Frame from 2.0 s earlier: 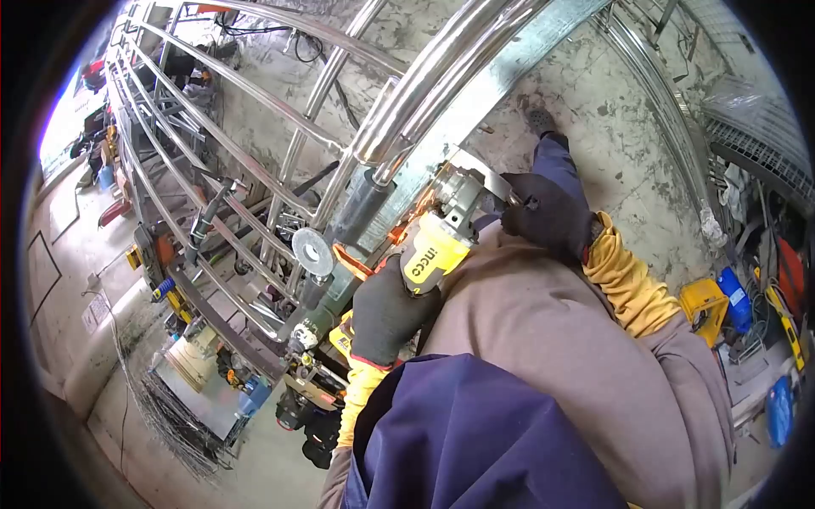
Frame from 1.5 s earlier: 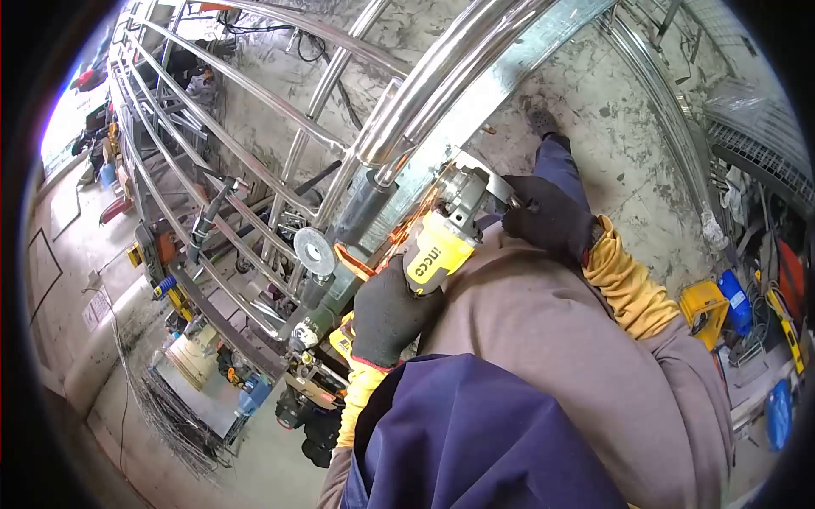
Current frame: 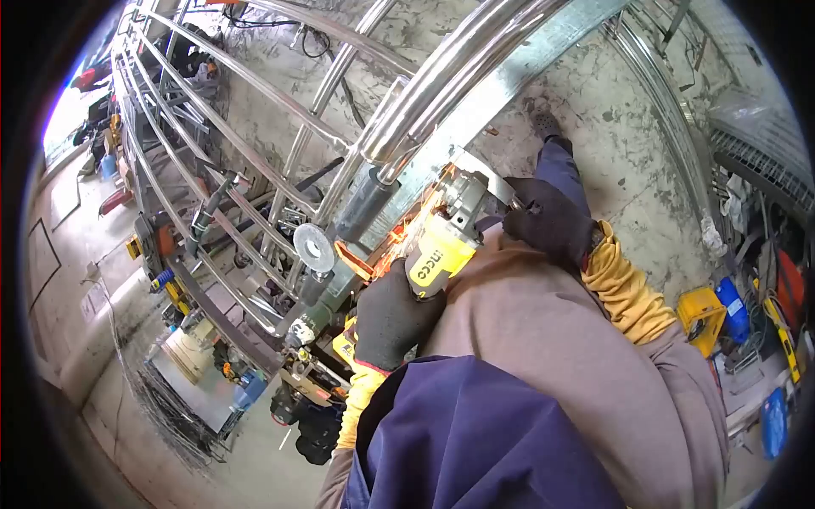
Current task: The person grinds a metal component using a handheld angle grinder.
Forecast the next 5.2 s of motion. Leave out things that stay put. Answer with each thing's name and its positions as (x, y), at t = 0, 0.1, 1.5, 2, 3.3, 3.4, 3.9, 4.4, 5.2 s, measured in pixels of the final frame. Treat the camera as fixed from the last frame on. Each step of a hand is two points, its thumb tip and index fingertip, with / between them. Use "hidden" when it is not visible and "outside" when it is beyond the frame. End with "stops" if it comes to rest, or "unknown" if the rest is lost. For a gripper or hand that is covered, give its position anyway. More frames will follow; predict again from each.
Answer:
left hand: (444, 281)/(415, 267) (445, 281)/(413, 267) (439, 288)/(415, 265) (440, 289)/(419, 267) (442, 285)/(418, 265) (444, 281)/(421, 262) (444, 287)/(421, 266) (446, 285)/(422, 265) (453, 298)/(418, 283)
right hand: (508, 214)/(505, 207) (506, 216)/(504, 209) (507, 210)/(505, 203) (503, 217)/(497, 204) (506, 214)/(497, 198) (503, 213)/(494, 195) (507, 214)/(497, 195) (505, 220)/(493, 199) (506, 214)/(508, 206)

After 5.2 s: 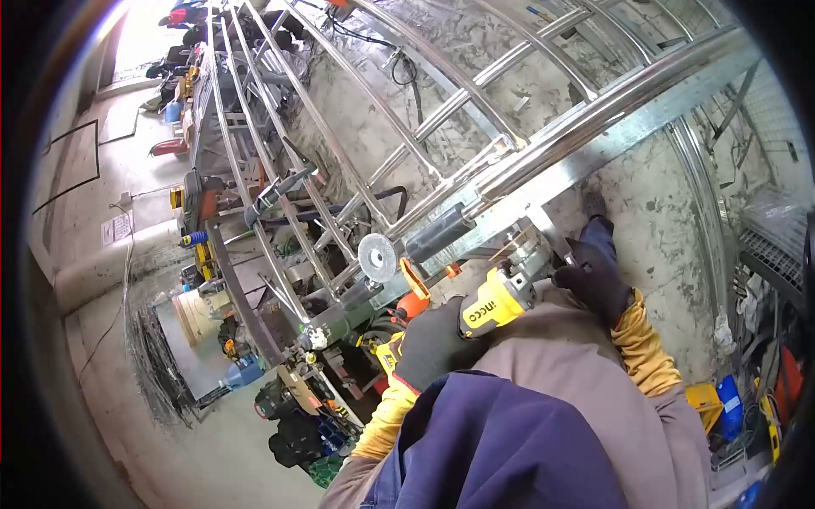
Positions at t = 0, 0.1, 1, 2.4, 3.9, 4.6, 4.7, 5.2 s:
yellow angle grinder: (493, 303) (488, 302) (485, 307) (495, 293) (501, 289) stops
left hand: (497, 331)/(468, 313) (495, 332)/(468, 311) (487, 331)/(467, 314) (491, 317)/(475, 300) (500, 313)/(480, 295) (503, 314)/(483, 295) (502, 314)/(481, 296) (505, 314)/(487, 293)
right hand: (556, 271)/(558, 265) (560, 266)/(567, 256) (567, 274)/(565, 242) (562, 274)/(557, 252) stops

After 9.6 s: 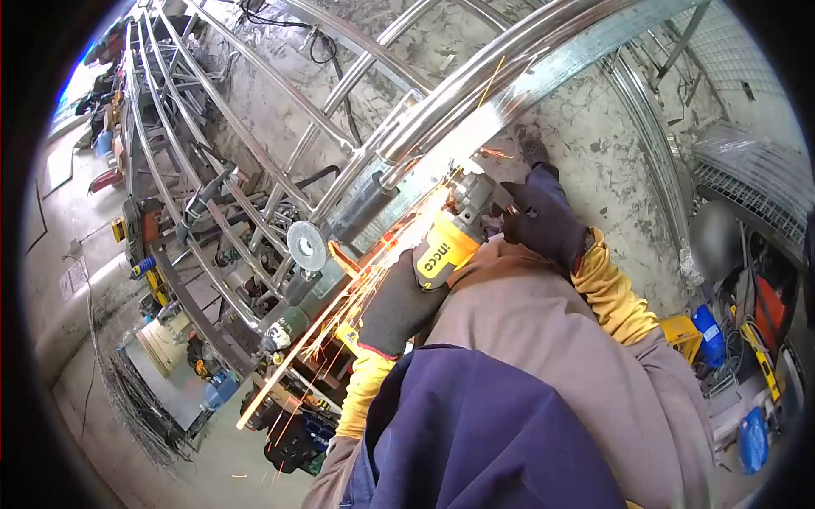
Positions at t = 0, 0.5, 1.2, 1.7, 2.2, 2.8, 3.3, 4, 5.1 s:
yellow angle grinder: (444, 248) (444, 249) (443, 252) (444, 250) (442, 253) (441, 253) (422, 277) (452, 282) (447, 267)
short steel tube piece: (492, 186) (491, 187) (491, 189) (490, 189) (489, 189) (488, 189) (491, 183) (487, 157) (487, 161)
left hand: (452, 278)/(427, 260) (444, 283)/(419, 262) (447, 283)/(422, 262) (452, 279)/(427, 256) (444, 283)/(418, 267) (445, 287)/(420, 267) (430, 304)/(410, 282) (460, 306)/(441, 291) (463, 292)/(438, 279)
right hand: (501, 221)/(492, 197) (500, 224)/(493, 201) (500, 222)/(495, 205) (497, 223)/(493, 204) (501, 225)/(495, 204) (497, 224)/(489, 203) (525, 208)/(514, 196) (530, 168)/(511, 166) (533, 178)/(503, 175)

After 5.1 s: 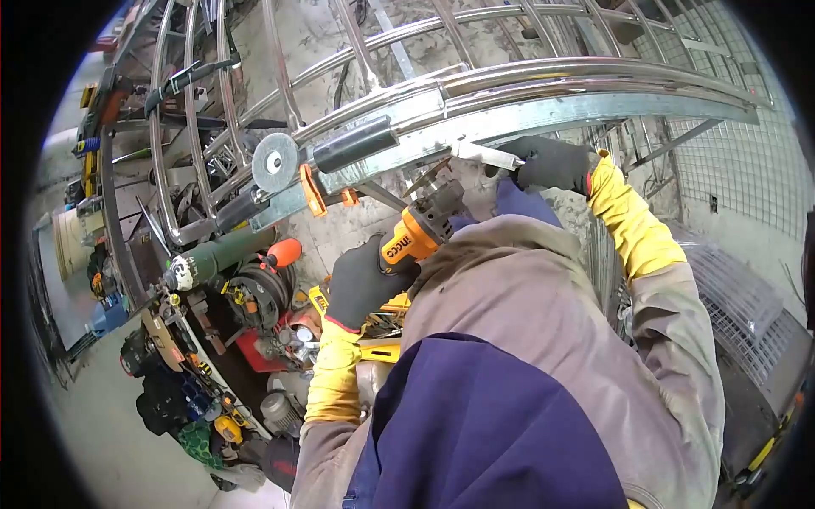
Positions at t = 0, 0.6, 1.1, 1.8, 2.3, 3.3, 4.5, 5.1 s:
left hand: (416, 268)/(393, 248) (413, 260)/(394, 244) (416, 257)/(398, 241) (416, 255)/(401, 237) (418, 254)/(403, 237) stops

